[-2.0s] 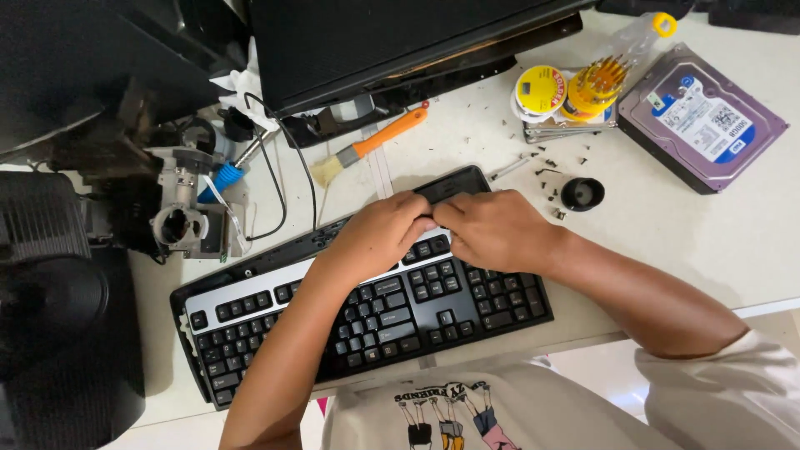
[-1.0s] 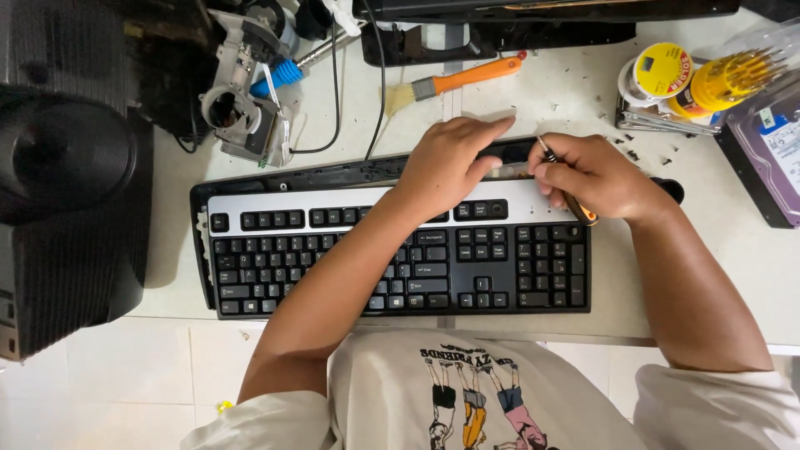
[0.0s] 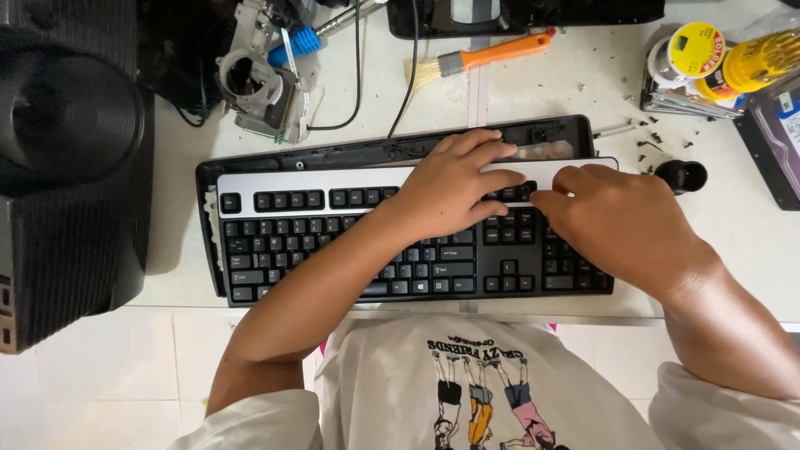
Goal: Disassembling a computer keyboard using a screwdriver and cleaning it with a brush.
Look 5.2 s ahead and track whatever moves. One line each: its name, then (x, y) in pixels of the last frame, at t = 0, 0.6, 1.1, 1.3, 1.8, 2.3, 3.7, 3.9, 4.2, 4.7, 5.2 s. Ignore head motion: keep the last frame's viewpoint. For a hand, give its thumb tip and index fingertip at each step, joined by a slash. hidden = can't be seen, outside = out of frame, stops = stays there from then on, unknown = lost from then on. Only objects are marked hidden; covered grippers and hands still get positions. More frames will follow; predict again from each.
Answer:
small orange and black screwdriver: (551, 194) (536, 201) (550, 203) (545, 198) (532, 194) hidden (551, 201) (529, 204) (523, 202) (513, 197) (515, 196)
left hand: (504, 208)/(519, 180) (511, 212)/(525, 181) (514, 202)/(518, 187) (517, 198)/(514, 187) (516, 191)/(506, 186) (520, 205)/(519, 183) (495, 178)/(514, 156) (494, 184)/(502, 160) (491, 182)/(504, 160) (490, 186)/(515, 173) (494, 197)/(496, 197)
right hand: (560, 202)/(558, 207) (536, 201)/(545, 198) (538, 206)/(549, 194) (544, 204)/(549, 196) (528, 201)/(537, 188) (532, 191)/(541, 193) (540, 217)/(538, 187) (530, 213)/(530, 193) (529, 211)/(519, 196) (515, 204)/(515, 190) (525, 199)/(516, 193)

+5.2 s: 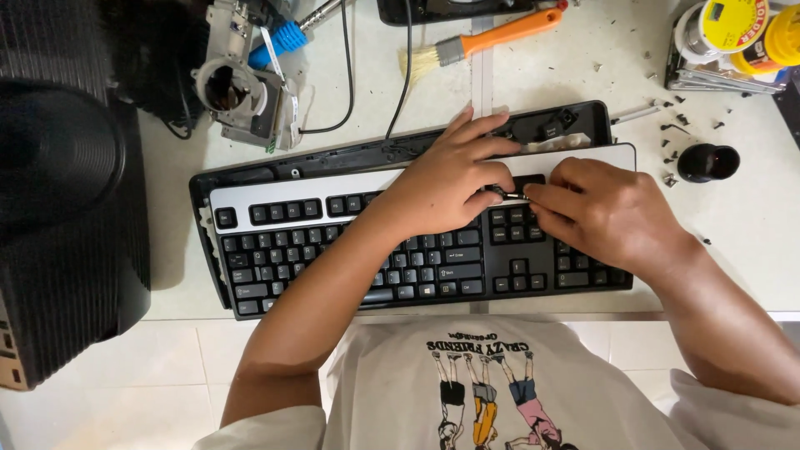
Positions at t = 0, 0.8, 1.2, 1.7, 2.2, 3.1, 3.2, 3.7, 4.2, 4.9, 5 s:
small orange and black screwdriver: (525, 196) (512, 198) (582, 181) (574, 129) (553, 179) hidden hidden hidden (484, 201) stops
left hand: (502, 197)/(505, 196) (506, 201)/(506, 193) (509, 200)/(508, 180) (504, 167)/(515, 121) (472, 132)/(493, 109) (472, 184)/(487, 137) (471, 182)/(486, 135) (464, 176)/(489, 136) (461, 196)/(475, 196) (466, 201)/(469, 198) (467, 198)/(480, 189)
right hand: (536, 199)/(526, 193) (520, 198)/(526, 199) (561, 210)/(556, 162) (556, 130)/(563, 112) (548, 187)/(543, 160) (530, 203)/(512, 210) (523, 201)/(510, 213) (497, 182)/(469, 192) (526, 198)/(496, 203) (532, 192)/(507, 187) (510, 182)/(482, 174)

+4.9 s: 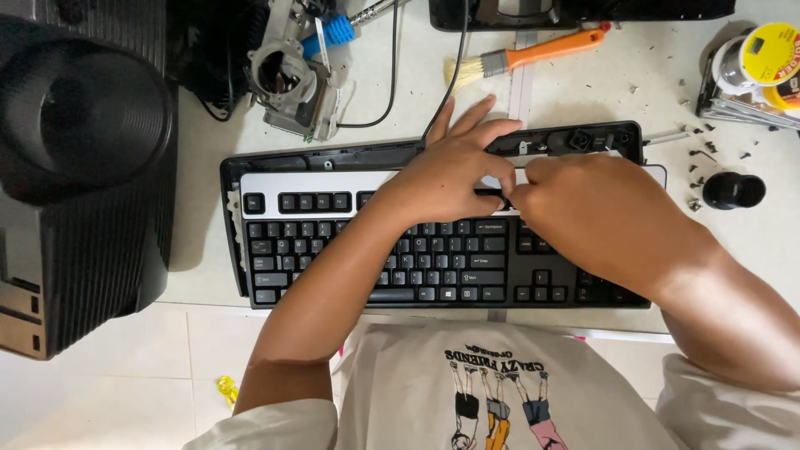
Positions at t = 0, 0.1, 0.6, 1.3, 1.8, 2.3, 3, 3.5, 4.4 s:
small orange and black screwdriver: (520, 210) (520, 210) (521, 210) (530, 208) (537, 207) (544, 206) hidden hidden (541, 221)
orange-handled paintbrush: (525, 56) (525, 56) (525, 56) (529, 61) (529, 62) (529, 62) (529, 62) (528, 64) (533, 71)
left hand: (498, 208)/(502, 205) (499, 205)/(513, 196) (493, 208)/(505, 208) (501, 207)/(506, 211) (502, 199)/(500, 201) (495, 212)/(508, 206) (498, 210)/(511, 203) (495, 185)/(493, 191) (502, 207)/(505, 209)
right hand: (566, 203)/(541, 197) (546, 192)/(518, 182) (538, 210)/(540, 222) (549, 207)/(554, 217) (539, 199)/(520, 223) (548, 219)/(548, 209) (562, 195)/(537, 200) (565, 209)/(550, 222) (543, 231)/(550, 223)

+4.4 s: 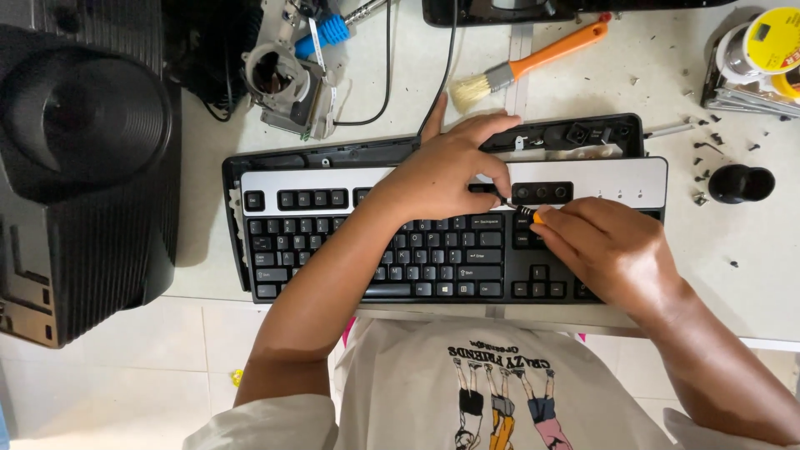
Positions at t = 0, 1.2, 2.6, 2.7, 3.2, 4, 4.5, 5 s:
small orange and black screwdriver: (536, 216) hidden (540, 189) (542, 190) (545, 190) (556, 171) (633, 130) (595, 167)
orange-handled paintbrush: (529, 64) (531, 61) (531, 61) (531, 61) (531, 61) (563, 66) stops
left hand: (498, 203)/(500, 204) (494, 200)/(506, 186) (505, 204)/(503, 196) (503, 204)/(505, 198) (503, 204)/(492, 192) (533, 187)/(524, 167) (505, 128)/(516, 116) (508, 131)/(514, 126)
right hand: (538, 226)/(545, 218) (559, 190)/(538, 201) (543, 197)/(543, 182) (543, 203)/(541, 183) (546, 198)/(548, 183) (528, 188)/(553, 177) (611, 141)/(634, 133) (562, 191)/(594, 133)

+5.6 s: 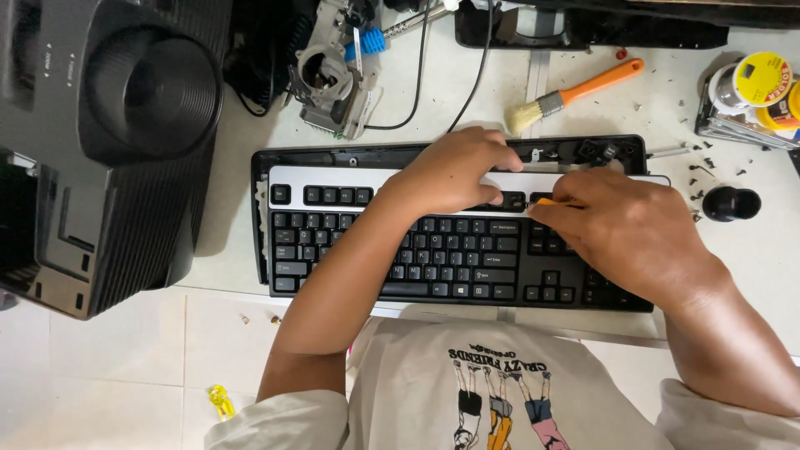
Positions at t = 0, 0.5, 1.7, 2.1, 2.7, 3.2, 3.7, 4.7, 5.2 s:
small orange and black screwdriver: (545, 204) (524, 196) (547, 200) (543, 207) (537, 209) (531, 207) (558, 196) (642, 150) hidden
left hand: (499, 201)/(519, 172) (497, 202)/(517, 170) (502, 214)/(497, 198) (501, 213)/(498, 198) (489, 220)/(499, 195) (489, 220)/(502, 195) (499, 214)/(509, 201) (541, 145)/(535, 157) (518, 121)/(524, 136)
right hand: (550, 210)/(537, 210) (547, 204)/(530, 196) (544, 209)/(546, 190) (540, 214)/(545, 204) (531, 218)/(536, 202) (530, 216)/(532, 202) (559, 204)/(550, 183) (617, 165)/(642, 153) unknown

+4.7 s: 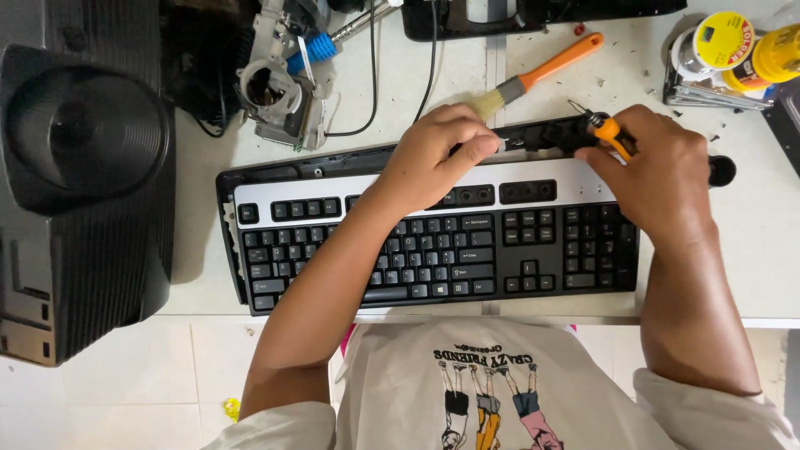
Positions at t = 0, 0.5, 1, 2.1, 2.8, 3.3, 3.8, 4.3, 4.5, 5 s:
small orange and black screwdriver: (606, 129) hidden hidden (480, 183) (489, 186) (490, 178) (488, 190) (485, 187) (471, 193) (539, 165)
left hand: (495, 138)/(494, 150) (469, 116)/(480, 130) (474, 118)/(477, 133) (442, 202)/(463, 171) (445, 206)/(464, 169) (447, 213)/(463, 175) (446, 216)/(454, 184) (447, 219)/(458, 178) (447, 217)/(454, 181) (457, 202)/(472, 169)

